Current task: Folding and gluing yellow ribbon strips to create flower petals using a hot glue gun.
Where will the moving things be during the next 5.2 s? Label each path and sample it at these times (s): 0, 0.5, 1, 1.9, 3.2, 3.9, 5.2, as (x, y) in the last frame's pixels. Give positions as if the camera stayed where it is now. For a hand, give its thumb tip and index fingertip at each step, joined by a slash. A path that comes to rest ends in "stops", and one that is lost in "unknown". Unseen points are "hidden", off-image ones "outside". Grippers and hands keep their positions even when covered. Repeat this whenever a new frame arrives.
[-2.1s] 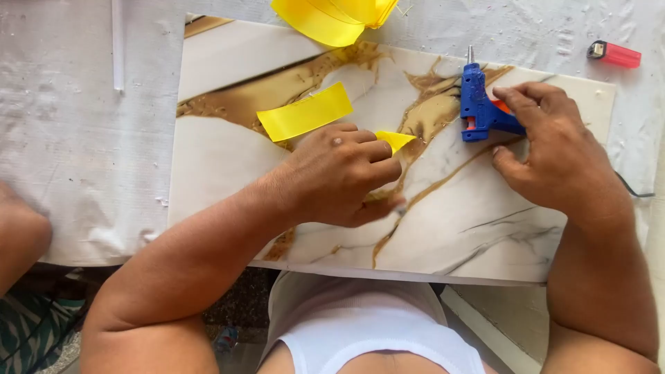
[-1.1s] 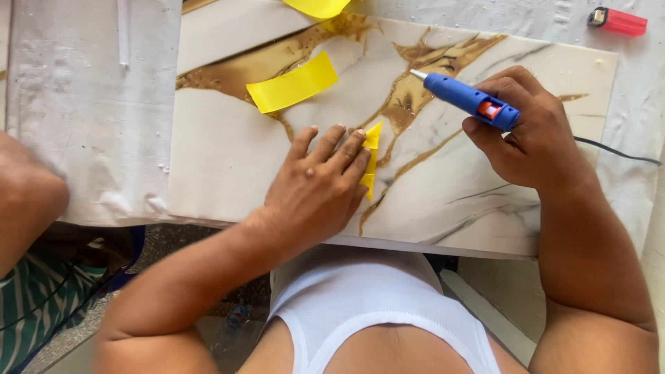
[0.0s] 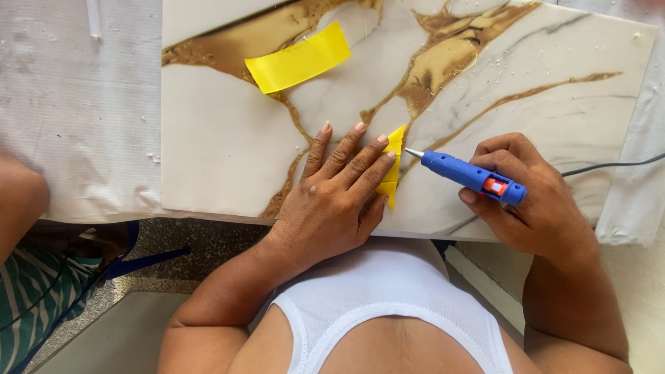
blue hot glue gun: (472, 177) (462, 173) (460, 176) (460, 166) (459, 165) (461, 168) (530, 74)
right hand: (466, 194)/(469, 169) (457, 189)/(466, 171) (457, 193)/(467, 177) (456, 183)/(463, 167) (455, 181)/(462, 165) (457, 184)/(464, 165) (542, 115)/(548, 50)

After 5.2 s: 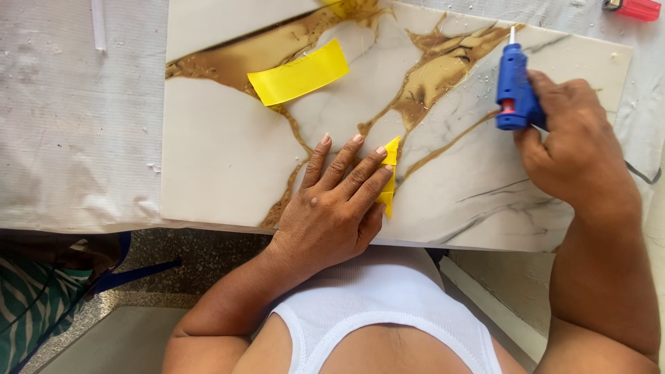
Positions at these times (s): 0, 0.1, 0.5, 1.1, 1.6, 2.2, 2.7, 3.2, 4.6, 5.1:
blue hot glue gun: (515, 89) (503, 88) (500, 92) stops
left hand: (377, 198)/(390, 169) (377, 200)/(389, 169) (381, 200)/(387, 168) (378, 199)/(386, 164) (378, 201)/(387, 166) (380, 198)/(389, 163) (377, 199)/(387, 168) (379, 199)/(387, 167) (380, 199)/(387, 163) (380, 197)/(391, 151)
right hand: (527, 127)/(532, 68) (527, 125)/(524, 67) (435, 165)/(423, 134) (406, 157)/(398, 139) (398, 142)/(402, 139) (395, 159)/(396, 157) (395, 160)/(394, 157) (414, 156)/(393, 155) (409, 158)/(396, 162) (407, 159)/(394, 162)

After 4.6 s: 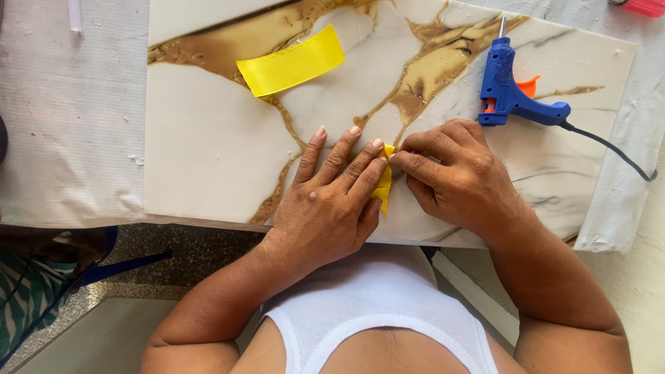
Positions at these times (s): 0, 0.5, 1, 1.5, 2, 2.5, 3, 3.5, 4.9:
left hand: (376, 196)/(384, 159) (376, 194)/(389, 147) (377, 194)/(390, 147) (377, 195)/(392, 146) (378, 194)/(390, 157) (380, 191)/(391, 151) (376, 193)/(390, 154) (380, 197)/(385, 160) (377, 190)/(389, 161)
right hand: (407, 154)/(394, 159) (406, 156)/(391, 159) (422, 158)/(406, 165) (414, 168)/(401, 168) (430, 159)/(415, 164) (415, 164)/(402, 168) (419, 162)/(403, 167) (419, 161)/(409, 167) (419, 169)/(398, 170)

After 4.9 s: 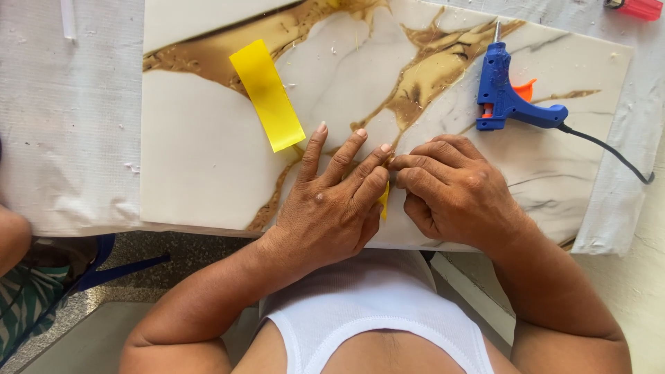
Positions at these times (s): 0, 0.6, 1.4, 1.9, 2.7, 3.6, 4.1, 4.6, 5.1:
folded yellow ribbon petal: (386, 193) (377, 186) (385, 187) (391, 190) (393, 214) (400, 210) (401, 215) (399, 224) (399, 213)
left hand: (374, 197)/(385, 168) (367, 196)/(379, 166) (341, 163)/(348, 139) (375, 163)/(391, 137) (405, 210)/(403, 168) (396, 196)/(385, 164) (391, 202)/(384, 160) (396, 204)/(387, 158) (388, 195)/(374, 153)
right hand: (415, 176)/(394, 176) (456, 191)/(441, 193) (503, 176)/(498, 176) (462, 197)/(466, 186) (408, 215)/(431, 206) (401, 203)/(424, 219) (405, 206)/(432, 212) (401, 207)/(433, 212) (416, 202)/(449, 201)

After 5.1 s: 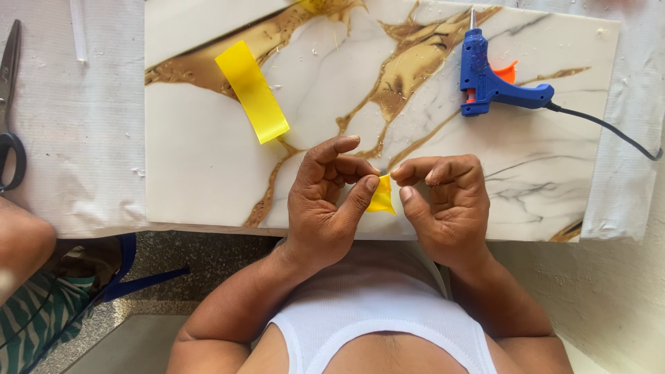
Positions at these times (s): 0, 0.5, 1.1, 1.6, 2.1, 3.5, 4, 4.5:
blue hot glue gun: (481, 80) (481, 80) (481, 80) (481, 80) (481, 80) (481, 80) (482, 75) (492, 115)
folded yellow ribbon petal: (381, 195) (386, 198) (393, 205) (384, 201) (386, 192) (362, 157) (350, 138) (350, 138)
left hand: (371, 180)/(355, 140) (385, 188)/(377, 150) (391, 189)/(378, 169) (377, 182)/(373, 161) (383, 179)/(382, 167) (354, 145)/(359, 125) (372, 198)/(366, 172) (381, 203)/(368, 171)
right hand: (402, 186)/(433, 182) (397, 189)/(430, 191) (407, 184)/(432, 193) (441, 173)/(470, 176) (393, 188)/(419, 177) (485, 137)/(497, 123) (520, 111)/(516, 59) (486, 139)/(482, 109)

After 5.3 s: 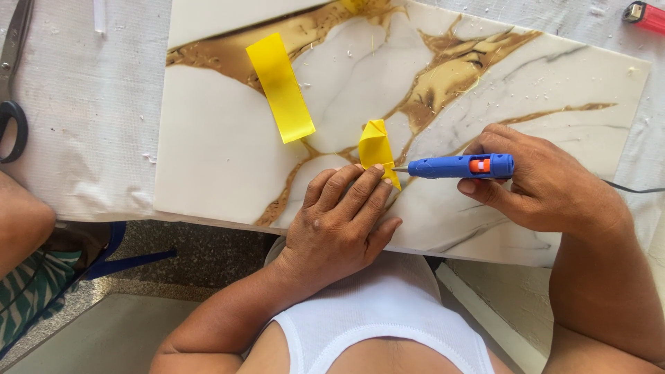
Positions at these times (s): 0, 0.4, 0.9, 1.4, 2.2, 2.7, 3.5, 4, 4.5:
right hand: (463, 183)/(467, 171) (462, 182)/(469, 174) (461, 188)/(474, 179) (464, 194)/(493, 185) (464, 194)/(473, 179) (458, 185)/(467, 173) (459, 184)/(464, 165) (462, 183)/(457, 161) (461, 190)/(451, 166)

